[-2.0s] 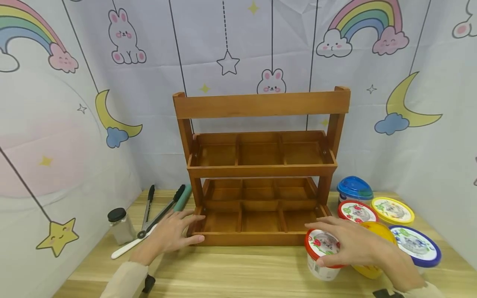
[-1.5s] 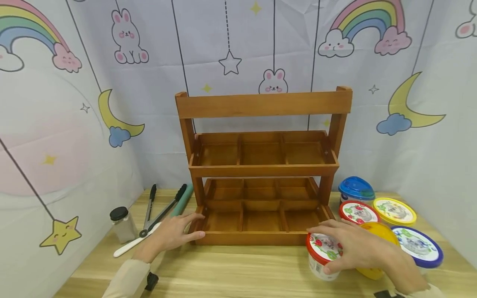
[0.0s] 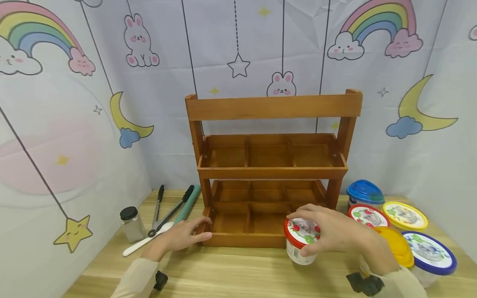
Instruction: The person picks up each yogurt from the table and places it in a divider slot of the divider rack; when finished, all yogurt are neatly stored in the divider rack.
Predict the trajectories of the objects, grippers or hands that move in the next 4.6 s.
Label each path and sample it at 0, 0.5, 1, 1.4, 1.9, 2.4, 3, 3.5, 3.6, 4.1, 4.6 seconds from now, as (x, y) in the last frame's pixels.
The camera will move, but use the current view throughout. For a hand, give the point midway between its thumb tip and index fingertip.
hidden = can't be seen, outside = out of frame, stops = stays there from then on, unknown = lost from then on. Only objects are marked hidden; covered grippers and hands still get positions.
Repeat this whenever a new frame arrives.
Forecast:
red-lidded strawberry yogurt cup: (302, 239) (282, 223) (259, 215) (246, 213) (242, 210) (235, 214) stops
right hand: (287, 233) (268, 217) (246, 212) (233, 214) (229, 212) (223, 218) (220, 218) (220, 217) (221, 217) (223, 220) (232, 222)

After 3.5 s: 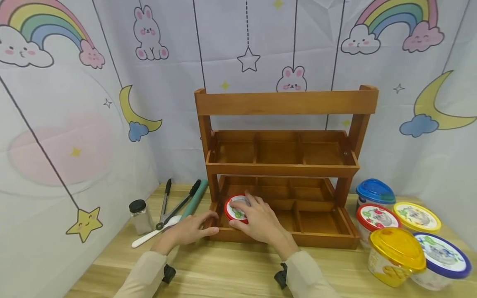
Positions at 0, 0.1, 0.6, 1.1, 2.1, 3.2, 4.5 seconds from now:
right hand: (227, 212) (228, 213) (230, 215) (239, 218) (272, 219) (328, 226) (373, 243)

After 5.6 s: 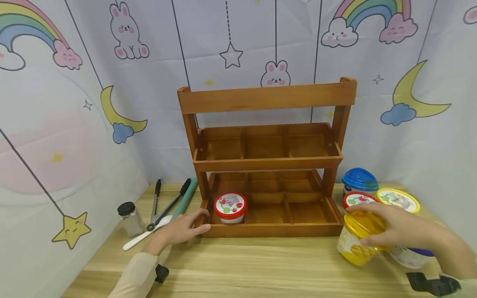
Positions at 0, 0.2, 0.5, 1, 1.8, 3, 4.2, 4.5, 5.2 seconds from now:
yellow triangular-lidded yogurt cup: (361, 237) (358, 235) (347, 228) (323, 213) (296, 202) (280, 206) stops
right hand: (347, 224) (343, 219) (336, 212) (316, 200) (289, 194) (271, 202) (267, 197) (266, 197) (266, 204)

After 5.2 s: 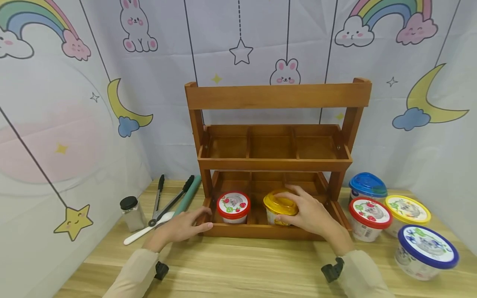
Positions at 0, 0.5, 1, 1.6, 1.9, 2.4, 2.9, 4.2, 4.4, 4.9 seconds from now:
right hand: (270, 205) (275, 206) (293, 207) (318, 212) (335, 215) (360, 216) (379, 222) (401, 238) stops

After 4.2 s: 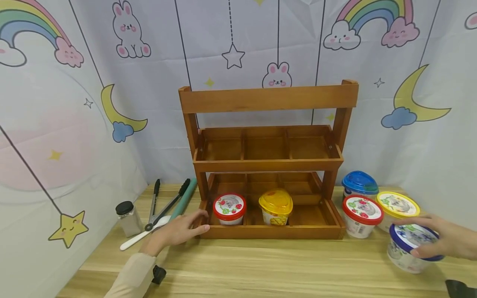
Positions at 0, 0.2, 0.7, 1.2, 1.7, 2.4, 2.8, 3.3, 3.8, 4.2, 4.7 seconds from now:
blueberry yogurt cup with round blue-rimmed lid: (414, 247) (413, 247) (411, 246) (407, 243) (397, 239) (381, 231) (360, 220) (343, 210) (334, 202) (331, 201) (325, 205)
right hand: (393, 233) (392, 233) (392, 232) (388, 230) (383, 227) (366, 222) (348, 210) (333, 205) (324, 201) (318, 201) (313, 204)

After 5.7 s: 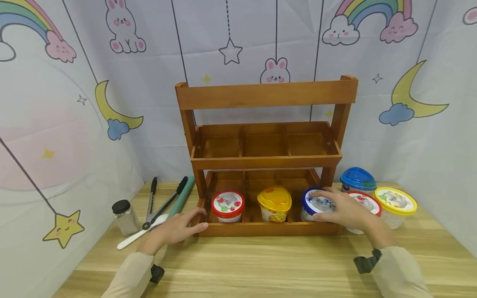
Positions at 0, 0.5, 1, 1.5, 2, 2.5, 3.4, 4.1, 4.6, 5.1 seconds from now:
right hand: (305, 204) (305, 205) (313, 206) (325, 201) (335, 199) (339, 200) (342, 205) (340, 202) (341, 198) (342, 197)

